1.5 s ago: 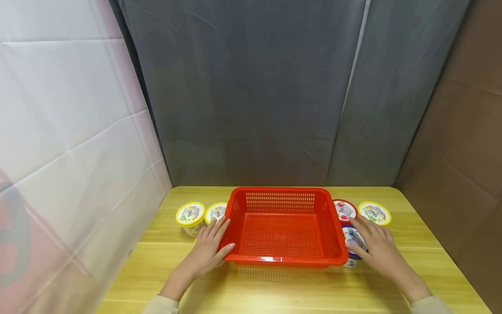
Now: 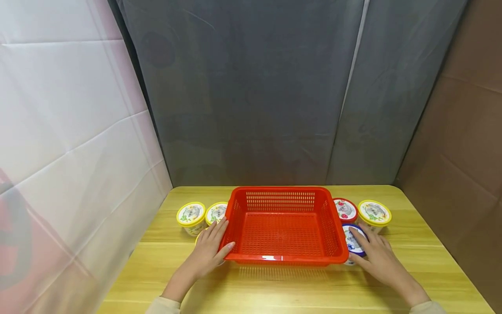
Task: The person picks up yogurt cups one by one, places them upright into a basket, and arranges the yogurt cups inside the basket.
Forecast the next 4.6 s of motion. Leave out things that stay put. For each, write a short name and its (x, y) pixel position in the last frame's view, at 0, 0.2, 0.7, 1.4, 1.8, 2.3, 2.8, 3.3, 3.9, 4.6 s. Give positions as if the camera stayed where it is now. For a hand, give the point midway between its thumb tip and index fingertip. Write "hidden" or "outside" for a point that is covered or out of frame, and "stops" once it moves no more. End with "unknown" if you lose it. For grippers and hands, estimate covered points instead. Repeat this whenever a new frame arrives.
blue-lidded yogurt cup: (354, 242) (354, 242) (354, 241) (355, 241) (358, 243) (360, 242) (363, 239) (365, 233) (366, 226) (366, 219)
right hand: (336, 240) (336, 240) (336, 240) (336, 239) (339, 240) (342, 239) (347, 235) (349, 230) (351, 223) (351, 216)

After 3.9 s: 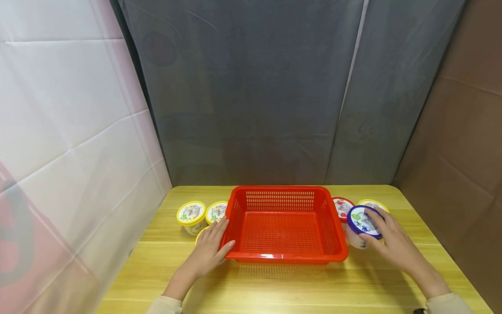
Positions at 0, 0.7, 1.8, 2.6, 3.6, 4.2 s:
blue-lidded yogurt cup: (365, 225) (364, 218) (358, 214) (342, 212) (316, 213) (306, 215)
right hand: (349, 222) (350, 215) (343, 211) (328, 210) (302, 210) (292, 213)

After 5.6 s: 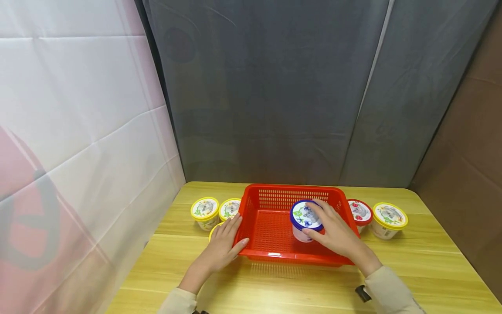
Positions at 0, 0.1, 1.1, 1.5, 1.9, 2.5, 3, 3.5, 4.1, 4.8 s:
blue-lidded yogurt cup: (307, 219) (306, 220) (295, 223) (292, 223) (286, 223) (278, 224) (277, 223) (273, 225) (268, 227) (266, 227)
right hand: (293, 217) (292, 217) (281, 220) (278, 220) (273, 220) (265, 221) (264, 221) (260, 222) (255, 224) (253, 225)

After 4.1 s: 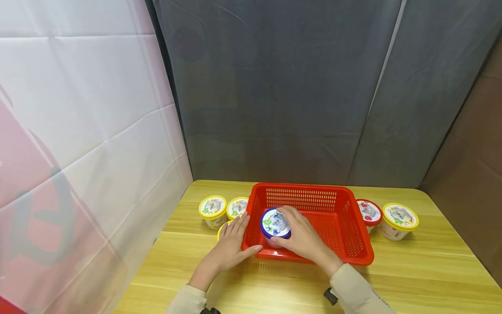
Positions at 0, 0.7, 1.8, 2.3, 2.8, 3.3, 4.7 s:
blue-lidded yogurt cup: (276, 226) (274, 226) (269, 229) (268, 231) stops
right hand: (263, 223) (261, 224) (255, 227) stops

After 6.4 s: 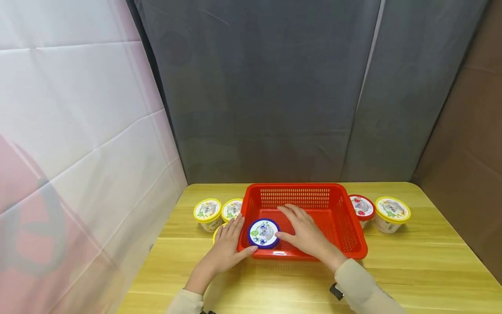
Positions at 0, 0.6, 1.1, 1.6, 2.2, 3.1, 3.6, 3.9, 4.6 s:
right hand: (266, 220) (287, 215) (305, 212) (320, 208) (333, 206) (353, 202) (369, 201) (373, 202) (374, 202)

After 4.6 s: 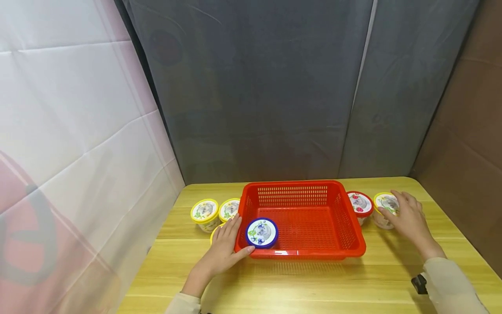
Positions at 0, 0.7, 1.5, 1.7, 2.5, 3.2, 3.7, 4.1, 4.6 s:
yellow-lidded yogurt cup: (387, 209) (388, 210) (387, 210) (387, 209) (393, 206) (392, 200) (392, 197) stops
right hand: (372, 199) (374, 201) (374, 203) (375, 203) (381, 198) (380, 193) (380, 190) stops

